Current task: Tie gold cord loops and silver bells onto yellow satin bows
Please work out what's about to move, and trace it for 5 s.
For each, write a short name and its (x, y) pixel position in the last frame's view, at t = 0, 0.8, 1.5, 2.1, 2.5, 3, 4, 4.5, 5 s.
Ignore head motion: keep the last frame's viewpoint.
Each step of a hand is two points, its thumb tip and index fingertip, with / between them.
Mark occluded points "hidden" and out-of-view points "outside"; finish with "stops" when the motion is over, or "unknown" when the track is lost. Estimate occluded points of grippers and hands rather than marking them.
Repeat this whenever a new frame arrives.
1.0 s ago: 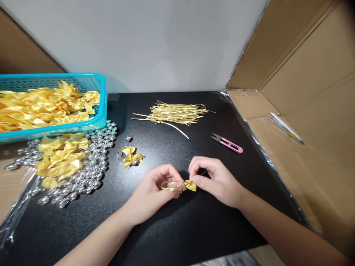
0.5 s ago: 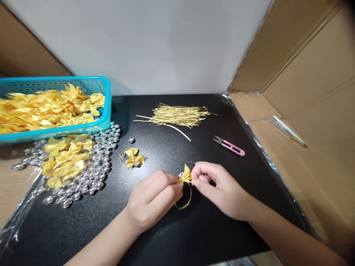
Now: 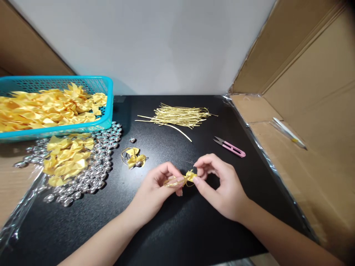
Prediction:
yellow satin bow with gold cord loop and silver bell: (189, 177) (183, 180) (187, 185) (188, 186) (189, 188) (186, 187) (187, 192) stops
left hand: (186, 178)/(178, 185) (191, 187)/(182, 184) (190, 187)/(182, 187) (187, 187)/(179, 189) (186, 190)/(181, 193) (184, 186)/(179, 190) (184, 194)/(178, 193) (183, 190)/(176, 191) (185, 190)/(177, 191)
right hand: (196, 179)/(195, 171) (190, 178)/(185, 174) (193, 175)/(192, 184) (193, 176)/(196, 188) (189, 177)/(196, 188) (196, 176)/(200, 181) (193, 180)/(195, 187) (195, 177)/(197, 183) (193, 181)/(187, 185)

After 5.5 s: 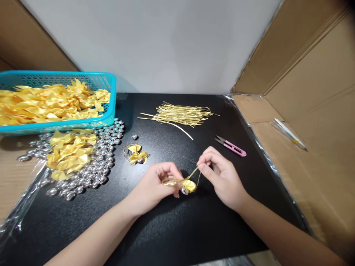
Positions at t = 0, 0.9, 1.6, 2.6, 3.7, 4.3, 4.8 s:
left hand: (185, 187)/(177, 187) (183, 187)/(179, 187) (182, 185)/(177, 186) (186, 186)/(177, 187) (184, 186)/(187, 192) (190, 189)/(185, 195) (191, 184)/(181, 187)
right hand: (197, 164)/(198, 171) (195, 174)/(191, 178) (193, 178)/(192, 176) (195, 167)/(200, 175) (186, 198)/(212, 194) (198, 169)/(216, 184) (202, 164)/(208, 179)

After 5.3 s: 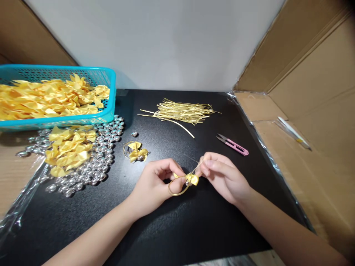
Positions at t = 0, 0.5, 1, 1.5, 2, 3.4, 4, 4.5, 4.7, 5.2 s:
yellow satin bow with gold cord loop and silver bell: (190, 180) (187, 176) (181, 171) (182, 172) (183, 185) (192, 189) (194, 188) (188, 176) (193, 177) (196, 177)
left hand: (190, 180)/(181, 183) (187, 178)/(177, 181) (181, 171)/(173, 174) (185, 173)/(174, 175) (184, 182)/(171, 182) (191, 192)/(183, 188) (191, 186)/(192, 186) (188, 178)/(186, 178) (190, 178)/(188, 176) (192, 180)/(191, 178)
right hand: (204, 161)/(210, 172) (217, 160)/(216, 165) (205, 160)/(205, 163) (199, 166)/(205, 164) (203, 169)/(199, 172) (200, 175)/(209, 186) (204, 173)/(229, 186) (191, 184)/(192, 178) (187, 184)/(187, 186) (192, 185)/(188, 188)

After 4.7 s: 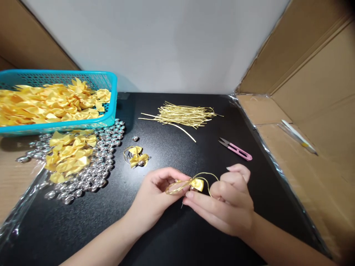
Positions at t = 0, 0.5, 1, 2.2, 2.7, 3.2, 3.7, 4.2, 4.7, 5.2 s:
left hand: (192, 186)/(190, 184) (194, 188)/(193, 186) (195, 190)/(193, 185) (188, 197)/(188, 200) (190, 205)/(199, 207) (188, 195)/(188, 199) (190, 194)/(190, 199) (190, 198)/(193, 204) (187, 193)/(188, 198) (179, 206)/(193, 211)
right hand: (188, 192)/(189, 195) (195, 194)/(190, 197) (193, 187)/(190, 190) (204, 189)/(198, 187) (204, 189)/(200, 190) (203, 190)/(199, 190) (204, 188)/(200, 190) (202, 187)/(198, 190) (262, 215)/(223, 186) (204, 184)/(197, 188)

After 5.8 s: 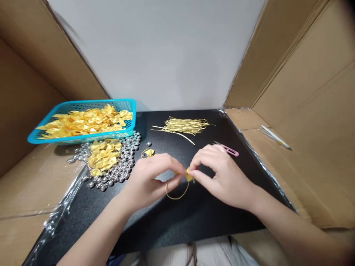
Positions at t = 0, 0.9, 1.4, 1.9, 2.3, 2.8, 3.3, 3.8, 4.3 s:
yellow satin bow with gold cord loop and silver bell: (189, 176) (185, 185) (185, 188) (183, 189) (185, 184) (188, 180) (191, 184) (190, 180) (183, 168)
left hand: (182, 174)/(184, 180) (187, 183)/(184, 182) (186, 188)/(177, 185) (182, 189)/(173, 184) (184, 185)/(186, 185) (182, 183)/(187, 185) (184, 185)/(189, 188) (184, 181)/(188, 183) (178, 175)/(182, 173)
right hand: (192, 168)/(194, 176) (191, 177)/(193, 183) (194, 168)/(194, 172) (187, 180)/(188, 185) (188, 173)/(199, 179) (187, 181)/(205, 179) (189, 180)/(207, 179) (191, 173)/(202, 175) (184, 179)/(187, 177)

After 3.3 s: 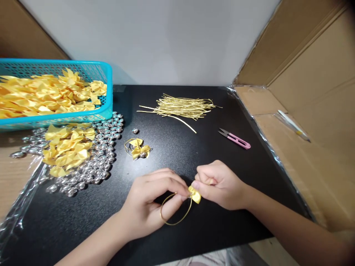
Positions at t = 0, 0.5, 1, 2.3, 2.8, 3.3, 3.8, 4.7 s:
yellow satin bow with gold cord loop and silver bell: (194, 194) (193, 187) (183, 170) (182, 174) (182, 172) (176, 182) (182, 190) (183, 194)
left hand: (184, 195)/(192, 202) (184, 187)/(190, 192) (176, 181)/(182, 183) (180, 182)/(181, 173) (175, 178)/(180, 182) (167, 173)/(169, 183) (174, 183)/(179, 184) (172, 186)/(177, 194)
right hand: (191, 186)/(217, 186) (193, 175)/(208, 178) (184, 184)/(188, 183) (184, 184)/(183, 191) (184, 184)/(185, 193) (182, 186)/(182, 195) (187, 183)/(187, 193) (187, 184)/(188, 195)

